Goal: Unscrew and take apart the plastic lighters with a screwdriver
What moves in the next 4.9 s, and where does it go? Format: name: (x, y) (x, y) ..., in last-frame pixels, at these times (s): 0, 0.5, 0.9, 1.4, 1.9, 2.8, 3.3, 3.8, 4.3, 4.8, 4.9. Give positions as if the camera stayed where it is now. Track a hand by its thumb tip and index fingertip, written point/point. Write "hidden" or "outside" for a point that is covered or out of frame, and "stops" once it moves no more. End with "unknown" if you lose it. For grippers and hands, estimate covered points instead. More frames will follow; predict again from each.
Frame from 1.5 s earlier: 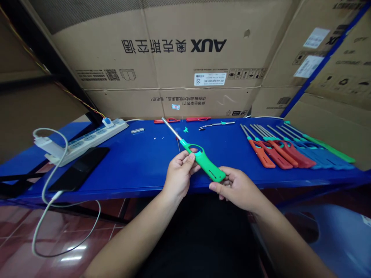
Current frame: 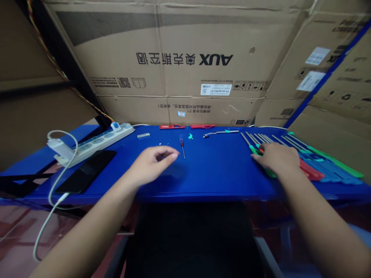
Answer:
red lighter casing half: (172, 127) (171, 127) (171, 125) (194, 175) (193, 175) (190, 176) stops
metal lighter nozzle with green collar and wires: (227, 131) (227, 131) (227, 131) (226, 132) (216, 137) (199, 176) (200, 179) stops
left hand: (179, 154)/(179, 156) (165, 131)/(164, 128) (163, 125)/(162, 125) (177, 178)/(179, 181) (176, 167)/(176, 156) (185, 177)/(186, 175) (187, 177)/(191, 173) (187, 176)/(190, 173) (190, 181)/(190, 167) (185, 175)/(186, 169) (185, 177)/(188, 172)
right hand: (251, 152)/(258, 150) (208, 128)/(208, 127) (210, 126)/(210, 125) (230, 135)/(228, 135) (223, 142)/(220, 139) (217, 184)/(209, 173) (216, 187)/(205, 179) (212, 186)/(204, 183) (214, 182)/(208, 186) (213, 181)/(217, 197) (214, 181)/(219, 199)

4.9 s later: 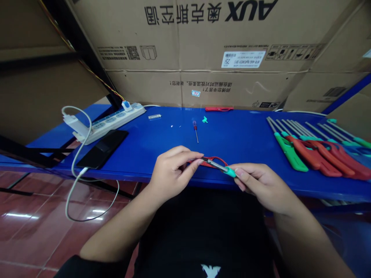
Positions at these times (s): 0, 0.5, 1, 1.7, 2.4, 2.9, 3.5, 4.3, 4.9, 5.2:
metal lighter nozzle with green collar and wires: (230, 171) (231, 175) (229, 177) (228, 177) (229, 179) (228, 176) (229, 177) (231, 165) (245, 164) (249, 158)
left hand: (201, 162)/(204, 157) (204, 165)/(208, 161) (203, 166)/(206, 163) (199, 168)/(210, 162) (203, 173)/(210, 168) (200, 170)/(211, 167) (202, 176)/(204, 172) (208, 164)/(207, 159) (212, 176)/(228, 156) (210, 167)/(226, 145)
right hand: (233, 170)/(238, 189) (235, 172)/(236, 191) (234, 176)/(223, 179) (232, 176)/(221, 176) (232, 176)/(223, 181) (231, 174)/(225, 184) (238, 183)/(225, 174) (234, 170)/(224, 165) (249, 168)/(240, 163) (251, 162)/(244, 157)

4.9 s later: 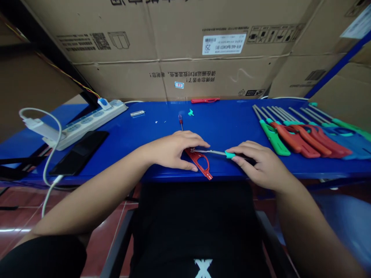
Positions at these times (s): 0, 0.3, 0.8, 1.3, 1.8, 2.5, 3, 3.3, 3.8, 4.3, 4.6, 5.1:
metal lighter nozzle with green collar and wires: (230, 155) (232, 148) (229, 138) (236, 146) (242, 142) (230, 153) (235, 154) (234, 156) (236, 156) (231, 159) (229, 160) (228, 163)
left hand: (197, 171)/(212, 148) (194, 162)/(209, 137) (212, 138)/(214, 135) (214, 141)/(219, 126) (187, 160)/(200, 131) (190, 157)/(193, 153) (194, 164)/(197, 158) (197, 157)/(197, 162) (194, 156)/(197, 155) (197, 147)/(200, 148) (206, 162)/(204, 155) (203, 161)/(209, 159)
right hand: (233, 158)/(225, 154) (235, 153)/(228, 148) (233, 142)/(227, 137) (224, 145)/(218, 136) (230, 142)/(223, 136) (220, 157)/(213, 150) (224, 155)/(216, 150) (224, 158)/(214, 152) (224, 157)/(213, 151) (221, 160)/(210, 154) (219, 161)/(208, 155) (220, 163)/(209, 161)

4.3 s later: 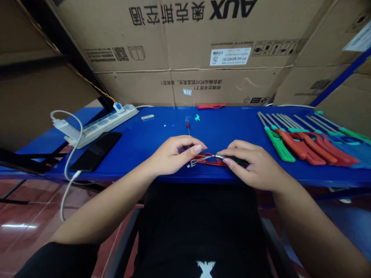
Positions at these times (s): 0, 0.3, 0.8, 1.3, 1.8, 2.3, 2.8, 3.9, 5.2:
metal lighter nozzle with green collar and wires: (237, 161) (234, 162) (234, 164) (234, 163) (233, 165) (237, 168) (224, 170) (227, 163) (230, 162)
left hand: (205, 148)/(207, 150) (213, 162)/(211, 156) (211, 161)/(216, 160) (211, 165)/(217, 161) (208, 165)/(213, 152) (204, 174)/(211, 144) (196, 168)/(204, 161) (200, 158)/(207, 159) (203, 161)/(208, 160)
right hand: (227, 162)/(217, 156) (225, 163)/(214, 157) (226, 165)/(215, 163) (222, 162)/(214, 163) (220, 164)/(213, 158) (225, 169)/(215, 163) (230, 175)/(217, 175) (234, 167)/(221, 164) (234, 165)/(222, 164)

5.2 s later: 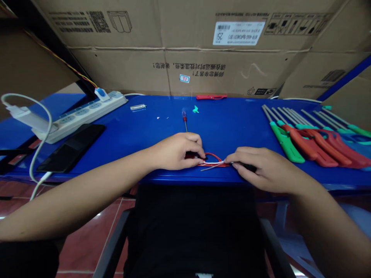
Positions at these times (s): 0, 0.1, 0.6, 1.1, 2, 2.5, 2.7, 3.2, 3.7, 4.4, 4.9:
metal lighter nozzle with green collar and wires: (233, 164) (233, 165) (233, 168) (232, 172) (242, 168) (242, 169) (238, 172) (235, 173) (235, 173) (240, 169) (240, 171)
left hand: (202, 162)/(207, 160) (202, 161)/(208, 161) (201, 162)/(208, 168) (201, 171)/(209, 172) (214, 186)/(206, 173) (207, 174)/(207, 175) (206, 173)/(207, 175) (206, 173)/(206, 175) (209, 171)/(209, 174) stops
right hand: (237, 167)/(224, 165) (237, 169)/(224, 167) (238, 172)/(223, 171) (239, 175)/(223, 174) (231, 173)/(226, 170) (231, 173)/(229, 169) (229, 174)/(221, 170) (227, 175)/(223, 176) (225, 174)/(222, 174) (233, 168)/(225, 170) (232, 169)/(223, 168)

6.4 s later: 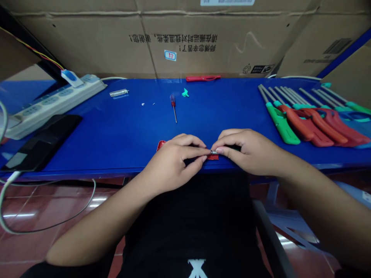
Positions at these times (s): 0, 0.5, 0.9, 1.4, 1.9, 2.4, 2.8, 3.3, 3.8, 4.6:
metal lighter nozzle with green collar and wires: (231, 150) (233, 155) (232, 158) (230, 152) (225, 156) (222, 155) (221, 154) (218, 153) stops
left hand: (205, 158)/(217, 155) (207, 161)/(214, 156) (206, 162)/(214, 158) (204, 160)/(208, 155) (199, 151)/(205, 153) (194, 159)/(197, 157) (192, 159)/(196, 162) (191, 159)/(194, 161) (188, 158)/(193, 161) (189, 157)/(191, 160)
right hand: (216, 149)/(210, 155) (217, 153)/(212, 156) (217, 155)/(213, 158) (215, 153)/(211, 154) (215, 155)/(205, 157) (215, 154)/(207, 157) (216, 156)/(210, 156) (209, 158)/(206, 158) stops

